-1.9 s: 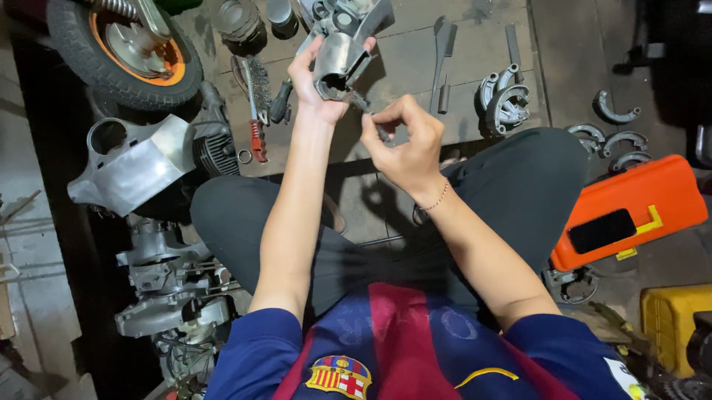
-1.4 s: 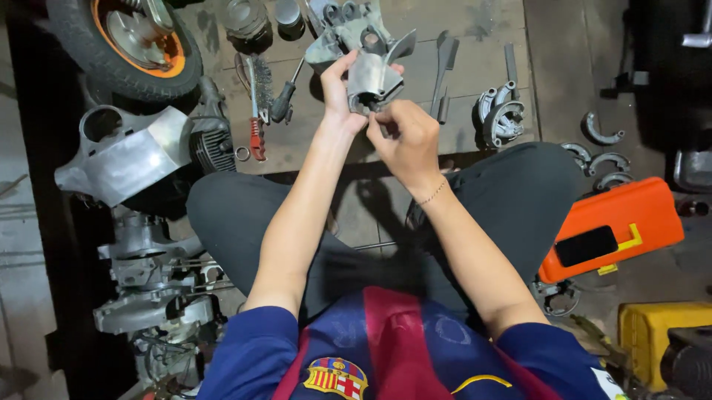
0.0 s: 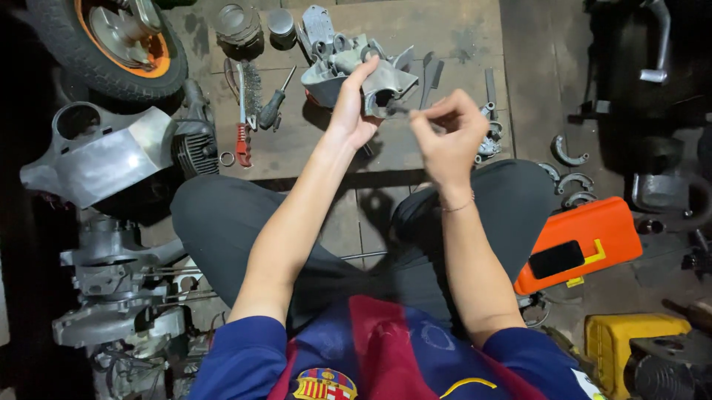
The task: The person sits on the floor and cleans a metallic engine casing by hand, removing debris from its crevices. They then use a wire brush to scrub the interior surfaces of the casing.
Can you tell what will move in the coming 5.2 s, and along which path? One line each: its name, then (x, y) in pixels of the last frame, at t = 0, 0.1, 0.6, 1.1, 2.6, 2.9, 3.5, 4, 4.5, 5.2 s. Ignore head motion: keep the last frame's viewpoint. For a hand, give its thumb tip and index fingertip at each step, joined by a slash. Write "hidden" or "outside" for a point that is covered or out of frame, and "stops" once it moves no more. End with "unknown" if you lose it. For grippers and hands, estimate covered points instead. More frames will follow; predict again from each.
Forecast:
cast aluminium casing with tubular neck: (358, 76) (359, 76) (360, 75) (360, 77) (355, 76) (354, 73) (353, 76) (353, 75) (347, 101) (344, 110)
small thin wire brush: (400, 110) (414, 104) (398, 104) (409, 101) (422, 108) (418, 101) (422, 91) (484, 74) (408, 82) (370, 116)
left hand: (379, 59)/(380, 66) (377, 58)/(377, 65) (376, 56)/(378, 68) (379, 61)/(380, 71) (374, 64)/(373, 69) (370, 61)/(371, 69) (369, 60)/(370, 67) (368, 61)/(369, 64) (346, 112)/(361, 118) (357, 135)/(350, 141)
right hand: (413, 109)/(428, 120) (426, 103)/(444, 117) (413, 98)/(437, 111) (424, 89)/(443, 105) (447, 99)/(438, 107) (440, 97)/(433, 101) (444, 88)/(437, 92) (485, 79)/(498, 62) (422, 92)/(414, 84) (362, 124)/(368, 117)

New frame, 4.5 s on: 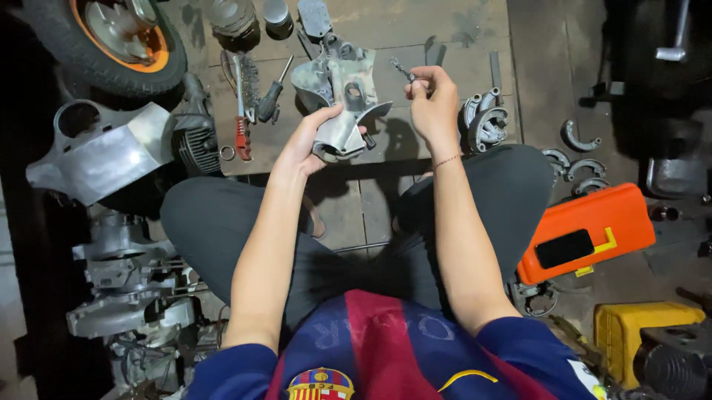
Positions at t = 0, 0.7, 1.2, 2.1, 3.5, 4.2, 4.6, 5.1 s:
cast aluminium casing with tubular neck: (342, 94) (341, 103) (359, 101) (376, 101) (358, 81) stops
small thin wire brush: (405, 72) (368, 108) (382, 96) (451, 53) (368, 87) (362, 89) (400, 88) (365, 75)
left hand: (341, 106)/(357, 111) (354, 129)/(349, 135) (328, 92)/(342, 115) (341, 116)/(326, 108) (304, 95)/(306, 115) (305, 98)/(309, 113) (309, 101)/(309, 112) (315, 97)/(315, 120)
right hand: (420, 82)/(411, 74) (361, 117)/(366, 109) (370, 101)/(377, 95) (440, 58)/(436, 57) (375, 85)/(373, 82) (366, 90)/(365, 85) (394, 72)/(389, 75) (368, 80)/(367, 69)

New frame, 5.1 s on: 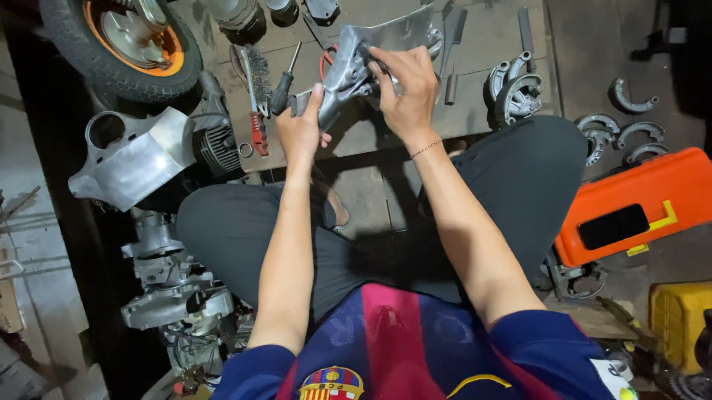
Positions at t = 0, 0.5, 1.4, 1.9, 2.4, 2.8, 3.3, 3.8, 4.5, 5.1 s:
cast aluminium casing with tubular neck: (369, 60) (368, 59) (371, 64) (376, 67) (376, 62) (375, 61) (382, 58) (387, 57) (380, 65) (384, 58)
small thin wire brush: (369, 58) (368, 66) (442, 31) (446, 47) (399, 61) (387, 69) (385, 66) (393, 57) (389, 66) (391, 59)
left hand: (320, 87)/(324, 110) (318, 89)/(324, 109) (306, 90)/(315, 111) (324, 88)/(323, 117) (328, 88)/(328, 111) (330, 88)/(326, 118) (336, 93)/(332, 113) (339, 94)/(339, 105) (332, 98)/(333, 112) (312, 87)/(319, 127)
right hand: (373, 62)/(371, 50) (372, 62)/(367, 58) (454, 28)/(448, 22) (439, 31)/(434, 42) (406, 41)/(399, 47) (380, 77)/(389, 67) (385, 70)/(394, 75) (394, 63)/(401, 67) (391, 66)/(391, 68) (392, 58)/(396, 64)

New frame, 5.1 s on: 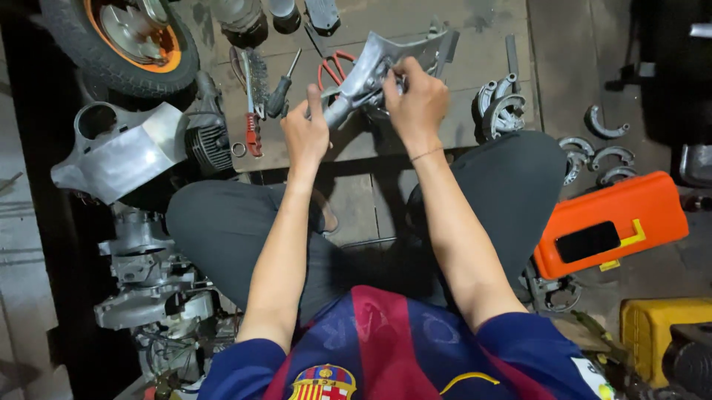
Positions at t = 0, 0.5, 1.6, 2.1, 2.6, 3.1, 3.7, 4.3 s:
cast aluminium casing with tubular neck: (384, 69) (386, 71) (388, 73) (382, 79) (370, 79) (369, 81) (376, 85) (378, 92)
small thin wire brush: (390, 71) (394, 83) (408, 75) (455, 60) (454, 35) (432, 52) (409, 66) (416, 76)
left hand: (314, 91)/(318, 130) (315, 92)/(330, 101) (341, 95)/(328, 131) (324, 88)/(312, 130) (293, 90)/(305, 125) (290, 96)/(299, 129) (308, 92)/(312, 111) (315, 91)/(316, 92)
right hand: (391, 71)/(395, 76) (388, 80)/(390, 85) (402, 68)/(404, 75) (449, 51)/(453, 61) (456, 38)/(460, 39) (433, 61)/(441, 51) (407, 85)/(421, 67) (422, 75)/(413, 64)

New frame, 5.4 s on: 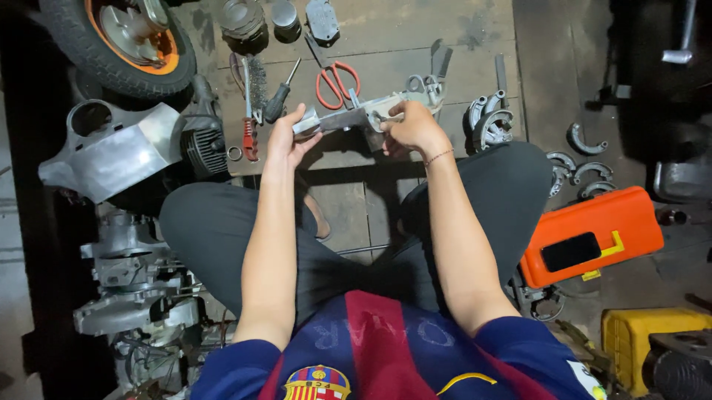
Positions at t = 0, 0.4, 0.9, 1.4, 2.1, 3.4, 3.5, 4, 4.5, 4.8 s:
cast aluminium casing with tubular neck: (369, 116) (379, 116) (379, 95) (380, 102) (376, 115) (367, 122) (368, 120) (367, 132) (370, 127) (370, 127)
small thin wire brush: (389, 119) (486, 68) (482, 76) hidden hidden (405, 124) (404, 121) (386, 124) (397, 115) (387, 100)
left hand: (307, 104)/(307, 115) (308, 104)/(312, 110) (304, 93)/(293, 90) (311, 117)/(303, 103) (288, 110)/(293, 134) (270, 110)/(297, 138) (270, 111)/(297, 137) (279, 116)/(286, 151) (304, 141)/(302, 137) (300, 135)/(301, 141)
right hand: (385, 127)/(390, 120) (471, 66)/(471, 82) (459, 96)/(463, 94) (468, 86)/(457, 106) (440, 115)/(444, 116) (408, 131)/(404, 129) (407, 132)/(404, 126) (394, 126)/(398, 128) (406, 111)/(409, 110) (394, 98)/(391, 97)

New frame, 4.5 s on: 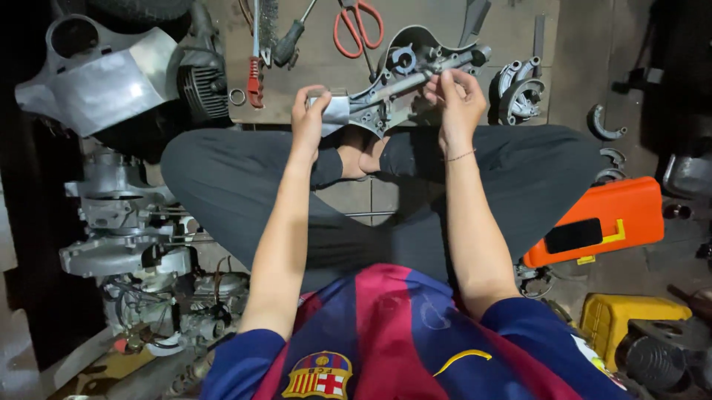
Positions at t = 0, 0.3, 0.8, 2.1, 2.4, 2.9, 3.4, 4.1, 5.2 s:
small thin wire brush: (434, 76) (428, 57) (426, 55) (400, 56) (394, 63) (384, 75) (381, 76) hidden (421, 54)
left hand: (326, 95)/(324, 90) (322, 87)/(322, 94) (317, 72)/(319, 93) (298, 83)/(313, 105) (298, 81)/(313, 108) (304, 75)/(304, 91) (304, 75)/(304, 92) (304, 75)/(308, 90) (306, 69)/(311, 104)
right hand: (445, 72)/(448, 71) (436, 54)/(432, 53) (427, 56)/(425, 54) (406, 48)/(409, 54) (426, 37)/(424, 45) (383, 75)/(384, 72) (381, 69)/(384, 70) (385, 69)/(386, 69) (427, 44)/(431, 49)

